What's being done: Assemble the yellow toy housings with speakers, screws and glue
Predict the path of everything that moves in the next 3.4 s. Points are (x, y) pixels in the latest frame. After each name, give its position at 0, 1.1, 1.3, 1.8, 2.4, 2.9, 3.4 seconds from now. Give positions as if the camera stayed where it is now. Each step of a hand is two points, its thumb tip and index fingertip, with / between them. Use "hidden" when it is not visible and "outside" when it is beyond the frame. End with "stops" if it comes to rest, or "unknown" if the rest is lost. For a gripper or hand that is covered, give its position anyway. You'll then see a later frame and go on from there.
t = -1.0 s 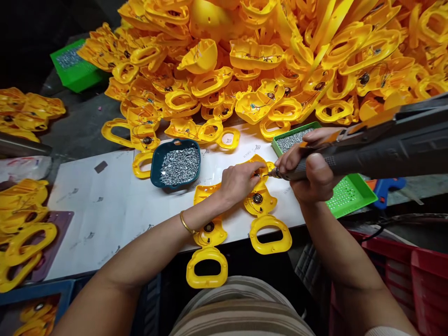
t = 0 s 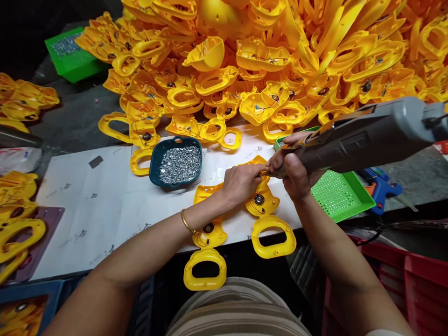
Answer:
grey and orange electric screwdriver: (361, 142) (323, 137) (328, 140) (385, 168) (417, 219) (437, 262) (437, 236)
left hand: (257, 179)/(264, 172) (261, 177)/(259, 178) (260, 179)/(262, 177) (263, 181)/(264, 183) (262, 253)/(270, 228) (241, 220)/(245, 210) (260, 176)/(263, 166)
right hand: (286, 157)/(288, 144) (270, 157)/(274, 158) (277, 161)/(278, 150) (305, 186)/(302, 169) (329, 211)/(338, 192) (341, 241)/(348, 220) (363, 232)/(370, 209)

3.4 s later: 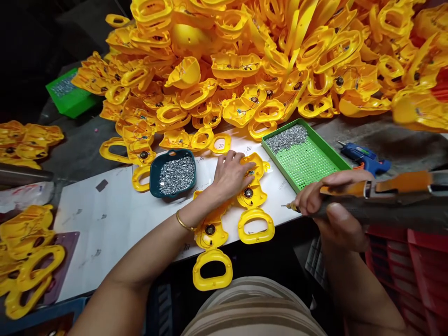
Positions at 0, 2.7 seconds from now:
grey and orange electric screwdriver: (378, 198) (361, 213)
yellow toy housing with speaker and loop handle: (252, 195) (243, 204)
left hand: (252, 175)/(254, 165) (186, 174)/(182, 171)
right hand: (327, 206)/(330, 185) (326, 219)/(328, 200)

